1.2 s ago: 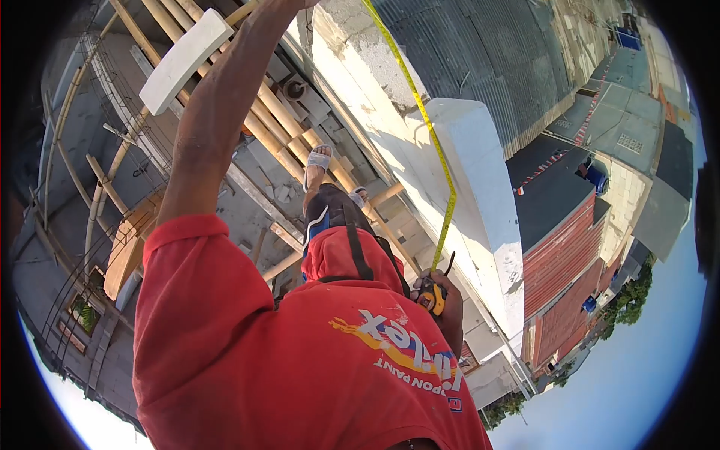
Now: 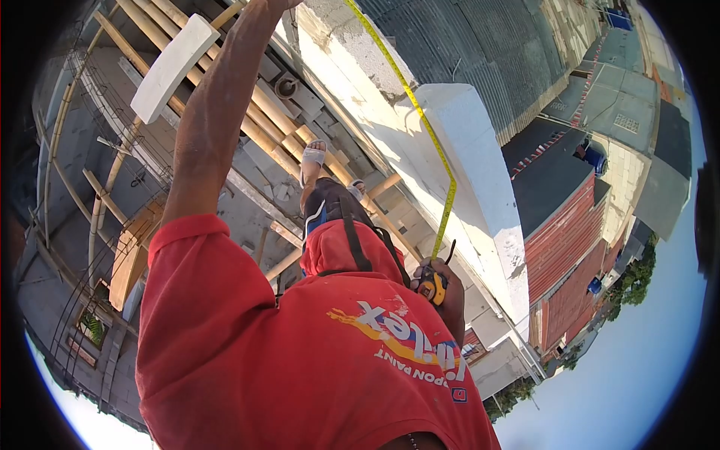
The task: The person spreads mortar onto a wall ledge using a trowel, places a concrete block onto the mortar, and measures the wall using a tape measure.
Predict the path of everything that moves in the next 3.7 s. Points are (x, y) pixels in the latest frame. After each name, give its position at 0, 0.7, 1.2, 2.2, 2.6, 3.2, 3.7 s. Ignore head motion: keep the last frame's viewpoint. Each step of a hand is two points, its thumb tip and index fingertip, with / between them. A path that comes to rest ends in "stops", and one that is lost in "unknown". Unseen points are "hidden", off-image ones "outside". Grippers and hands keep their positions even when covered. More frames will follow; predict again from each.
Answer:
yellow and black tape measure: (430, 285) (434, 285) (435, 286) (415, 275) stops
left hand: outside outside outside (296, 1)/outside stops
right hand: (436, 263)/(426, 263) (440, 264)/(428, 264) (439, 263)/(430, 264) (419, 252)/(408, 255) stops

